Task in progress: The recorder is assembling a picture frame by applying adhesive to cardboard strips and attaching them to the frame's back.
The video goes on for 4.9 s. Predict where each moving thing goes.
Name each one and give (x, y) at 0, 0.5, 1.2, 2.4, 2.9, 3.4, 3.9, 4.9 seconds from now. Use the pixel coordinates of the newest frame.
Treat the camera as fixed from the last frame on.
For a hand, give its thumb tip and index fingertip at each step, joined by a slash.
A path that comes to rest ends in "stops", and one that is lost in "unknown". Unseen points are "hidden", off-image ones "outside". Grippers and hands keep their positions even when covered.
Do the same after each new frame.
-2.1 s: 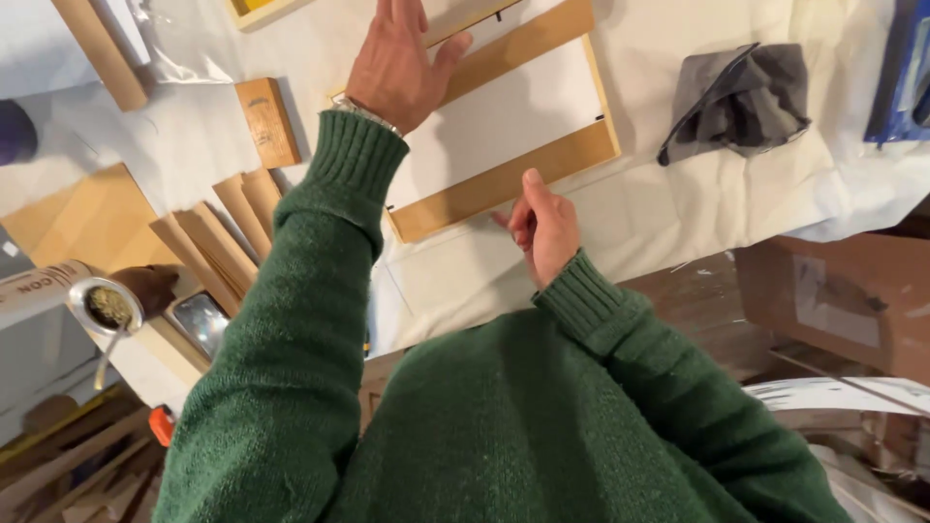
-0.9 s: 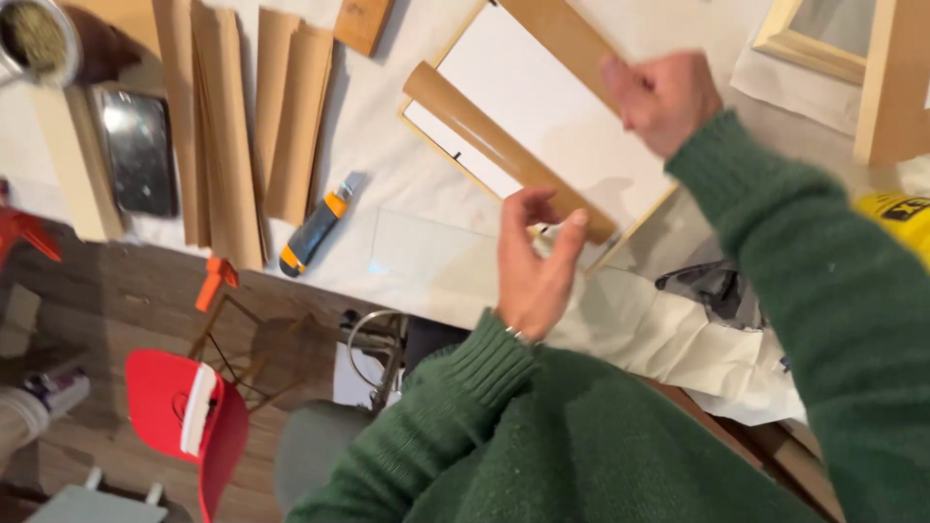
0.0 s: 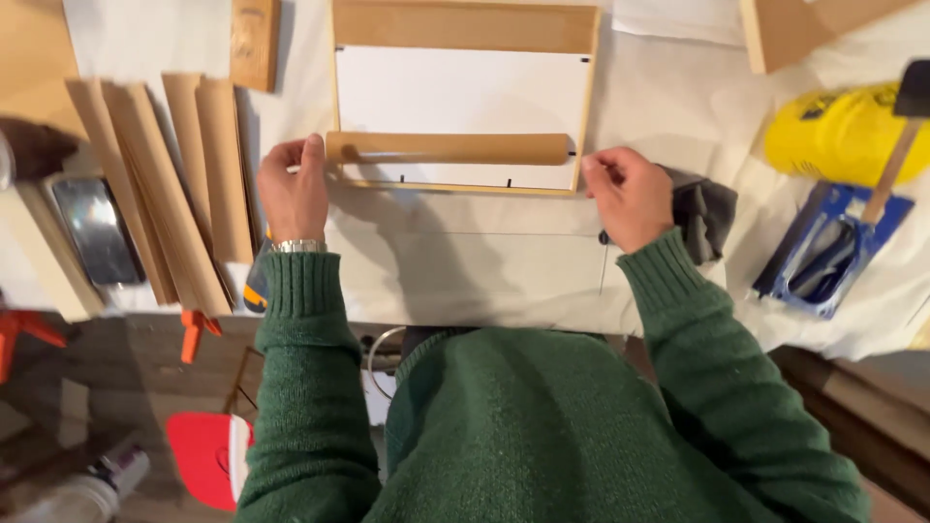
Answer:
brown paper strip: (448, 148) (469, 243) (483, 254) (483, 254) (483, 254) (483, 254) (501, 241) (491, 248)
black foam brush with wooden handle: (904, 128) (904, 128) (904, 128) (874, 120) (835, 115) (847, 184) (483, 239) (664, 239)
left hand: (313, 138)/(311, 147) (345, 240)/(343, 236) (332, 263)/(327, 261) (547, 293)/(530, 317) (538, 305)/(518, 325) (393, 306)/(390, 295) (365, 321)/(380, 300) (353, 317)/(361, 300)
right hand: (587, 163)/(592, 166) (579, 268)/(582, 269) (747, 276)/(756, 284) outside outside (905, 292)/(899, 291) (450, 289)/(463, 285) (648, 279)/(653, 273)

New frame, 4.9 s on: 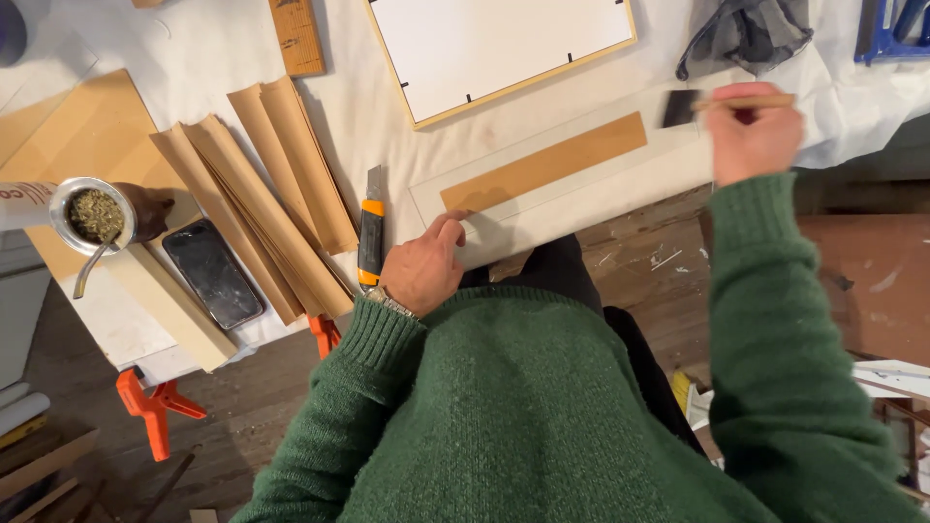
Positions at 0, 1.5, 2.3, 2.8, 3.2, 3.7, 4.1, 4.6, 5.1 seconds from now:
black foam brush with wooden handle: (700, 106) (657, 124) (535, 190) (451, 236) (540, 163) (467, 191) (626, 139) (436, 203) (448, 214)
left hand: (451, 263)/(452, 243) (447, 249)/(454, 231) (446, 251)/(456, 232) (438, 320)/(437, 308) (425, 319)/(423, 306) (429, 320)/(425, 308) (429, 319)/(427, 304) (438, 321)/(434, 307) (441, 318)/(437, 306)
right hand: (716, 105)/(719, 96) (678, 138)/(675, 128) (517, 207)/(531, 207) (442, 253)/(458, 249) (529, 186)/(527, 183) (465, 220)/(455, 213) (637, 128)/(643, 131) (441, 208)/(447, 202) (442, 233)/(441, 224)

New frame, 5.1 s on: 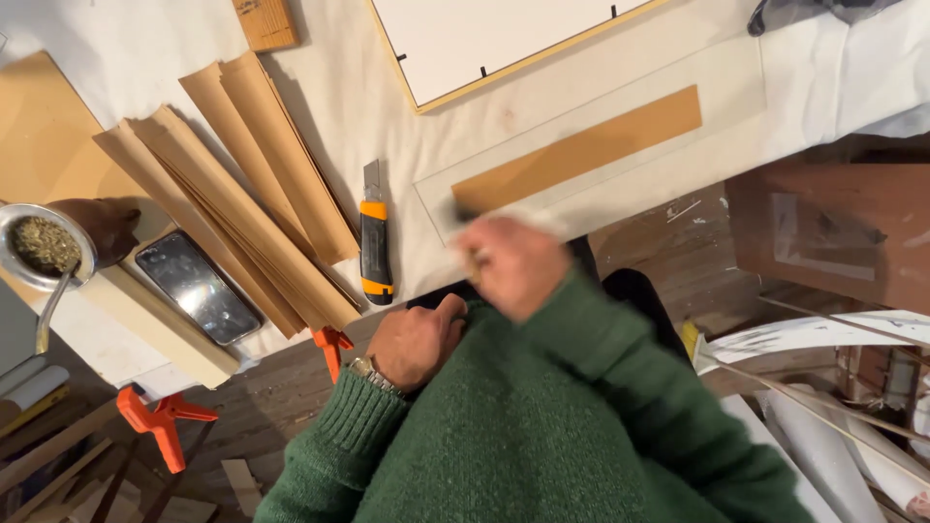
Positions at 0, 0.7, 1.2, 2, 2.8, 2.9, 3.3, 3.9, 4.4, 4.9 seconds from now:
brown paper strip: (577, 153) (577, 153) (577, 153) (577, 153) (577, 153) (577, 153) (577, 153) (577, 153) (543, 215) (527, 257)
black foam brush with wooden handle: (468, 224) (494, 208) (902, 133) outside outside stops
left hand: (462, 326)/(457, 312) (461, 317)/(461, 302) (475, 301)/(473, 288) (575, 270)/(561, 258) (525, 280)/(520, 269) (514, 287)/(509, 273) (497, 290)/(491, 276) (498, 291)/(492, 276) (503, 290)/(497, 276) (494, 258)/(463, 225)
right hand: (463, 251)/(463, 242) (513, 227)/(503, 217) (923, 187)/outside outside (667, 159)/(665, 153) (667, 154)/(664, 149) (687, 136)/(686, 132) (693, 133)/(691, 132) (667, 155)/(662, 136) (642, 146)/(643, 140)

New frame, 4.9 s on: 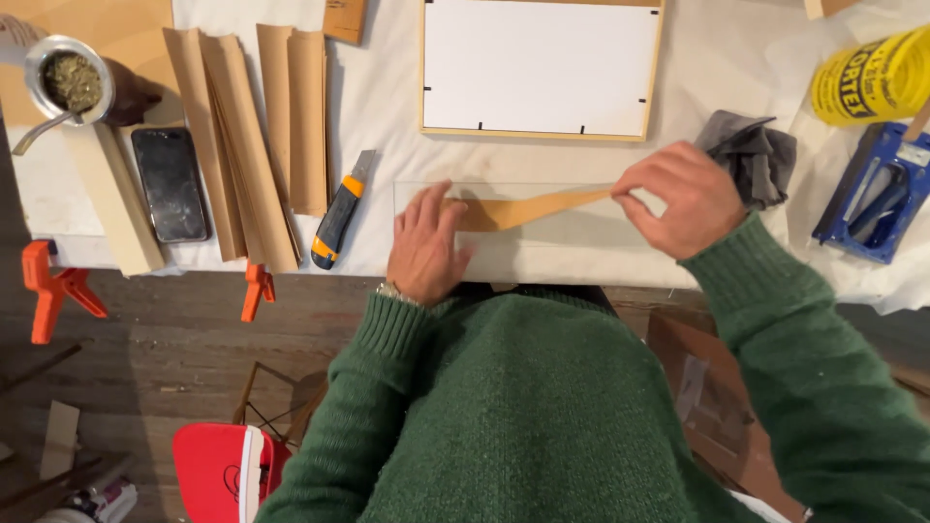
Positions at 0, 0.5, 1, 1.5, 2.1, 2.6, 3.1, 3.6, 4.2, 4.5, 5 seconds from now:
brown paper strip: (523, 211) (534, 112) (537, 102) (537, 104) (538, 105) (535, 104) (534, 105) (537, 108) stops
left hand: (471, 249)/(461, 207) (433, 119)/(423, 126) (440, 105)/(420, 108) (439, 110)/(421, 114) (516, 180)/(479, 114) (520, 181)/(483, 113) (523, 180)/(485, 112) (519, 181)/(482, 114) (497, 171)/(451, 111) (572, 194)/(546, 122) (597, 191)/(580, 119)
right hand: (622, 196)/(624, 190) (655, 103)/(657, 98) (642, 107)/(646, 101) (642, 110)/(645, 103) (643, 110)/(650, 104) (645, 108)/(651, 103) (644, 108)/(650, 104) (648, 109)/(654, 105) stops

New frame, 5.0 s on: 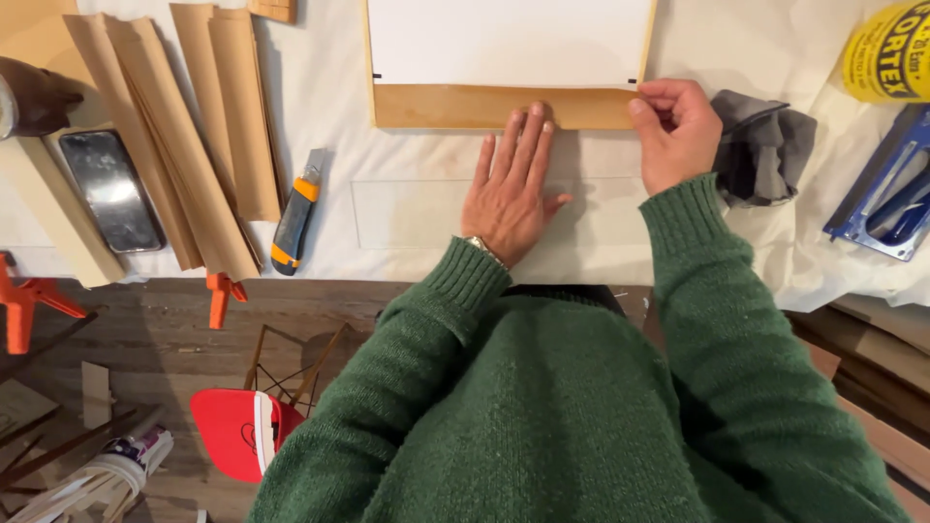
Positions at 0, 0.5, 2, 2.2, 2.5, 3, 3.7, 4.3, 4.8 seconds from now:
wooden picture frame with white backing: (509, 44) (509, 44) (509, 44) (509, 44) (509, 44) (509, 44) (531, 44) (528, 31) (514, 26)
brown paper strip: (506, 108) (510, 106) (527, 111) stops
dark gray cloth: (763, 148) (763, 148) (792, 164) (783, 200) (741, 258) (643, 161) (593, 110) (420, 99) (597, 76)
left hand: (568, 199)/(544, 121) (575, 200)/(560, 123) (731, 182)/(702, 137) (781, 206)/(754, 162) (743, 268)/(728, 229) (417, 79)/(417, 92) (387, 27)/(382, 60) (384, 16)/(385, 51) (380, 23)/(383, 56)
right hand: (635, 103)/(646, 90) (638, 105)/(646, 96) (801, 169)/(831, 133) (791, 210)/(809, 174) (770, 256)/(769, 205) (613, 167)/(657, 148) (560, 113)/(581, 104) (454, 104)/(482, 74) (526, 99)/(555, 88)

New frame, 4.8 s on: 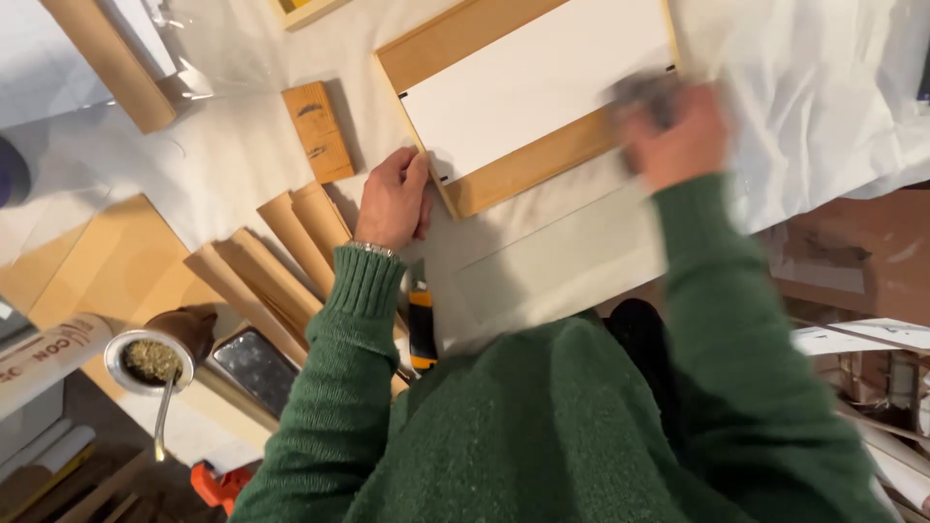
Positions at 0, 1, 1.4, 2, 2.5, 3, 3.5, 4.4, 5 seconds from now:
wooden picture frame with white backing: (535, 84) (557, 76) (555, 80) (550, 99) (550, 99) (550, 99) (610, 100) (508, 158) (471, 148)
dark gray cloth: (644, 105) (696, 98) (635, 126) (846, 100) (883, 73) stops
left hand: (429, 150)/(436, 170) (437, 144)/(443, 172) (437, 150)/(446, 172) (434, 173)/(431, 183) (721, 290)/(707, 307) (690, 133)/(628, 134) (602, 11)/outside (487, 198)/(444, 217) (448, 188)/(422, 205)
right hand: (578, 148)/(598, 123) (666, 126)/(686, 98) (631, 158)/(629, 127) (840, 118)/outside (870, 110)/(910, 62) (734, 180)/(728, 231) (703, 158)/(687, 221) (601, 171)/(620, 224) (561, 139)/(592, 172)

